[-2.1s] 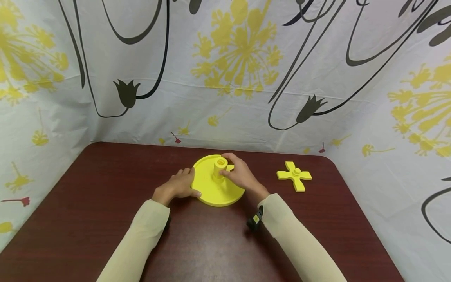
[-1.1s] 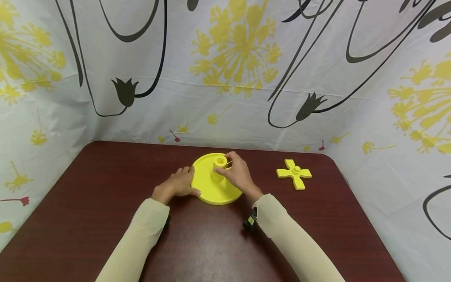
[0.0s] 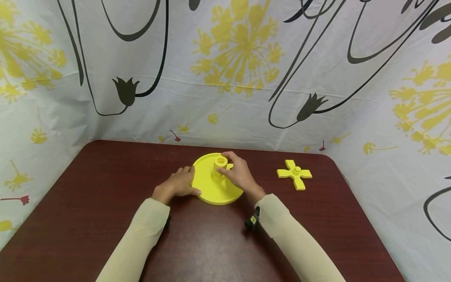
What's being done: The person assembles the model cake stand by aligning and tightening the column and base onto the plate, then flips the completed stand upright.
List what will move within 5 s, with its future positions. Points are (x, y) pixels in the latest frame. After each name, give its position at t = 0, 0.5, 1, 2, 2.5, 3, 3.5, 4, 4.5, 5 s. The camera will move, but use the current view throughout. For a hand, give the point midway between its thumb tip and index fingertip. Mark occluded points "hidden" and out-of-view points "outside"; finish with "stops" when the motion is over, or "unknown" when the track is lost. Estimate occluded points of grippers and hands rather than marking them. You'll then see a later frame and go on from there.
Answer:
yellow cross-shaped base: (295, 173) (295, 173) (295, 173) (295, 173) (297, 166) (288, 158) (265, 155) (241, 154) (227, 157) (219, 157)
right hand: (223, 162) (224, 162) (251, 155) (301, 182) (305, 175) (297, 158) (275, 147) (245, 149) (229, 152) (223, 157)

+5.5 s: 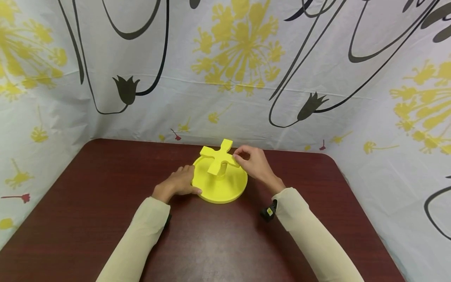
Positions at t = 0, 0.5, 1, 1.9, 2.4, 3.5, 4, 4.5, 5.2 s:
right hand: (237, 156) (237, 155) (236, 147) (239, 156) (238, 159) (240, 149) (238, 156) (236, 160) (240, 147)

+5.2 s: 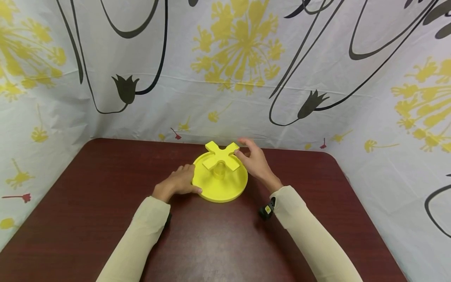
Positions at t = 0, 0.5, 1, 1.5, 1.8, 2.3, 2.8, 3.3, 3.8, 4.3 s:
right hand: (240, 146) (238, 150) (237, 155) (236, 159) (239, 153) (236, 150) (240, 152) (240, 154) (236, 157) (239, 148)

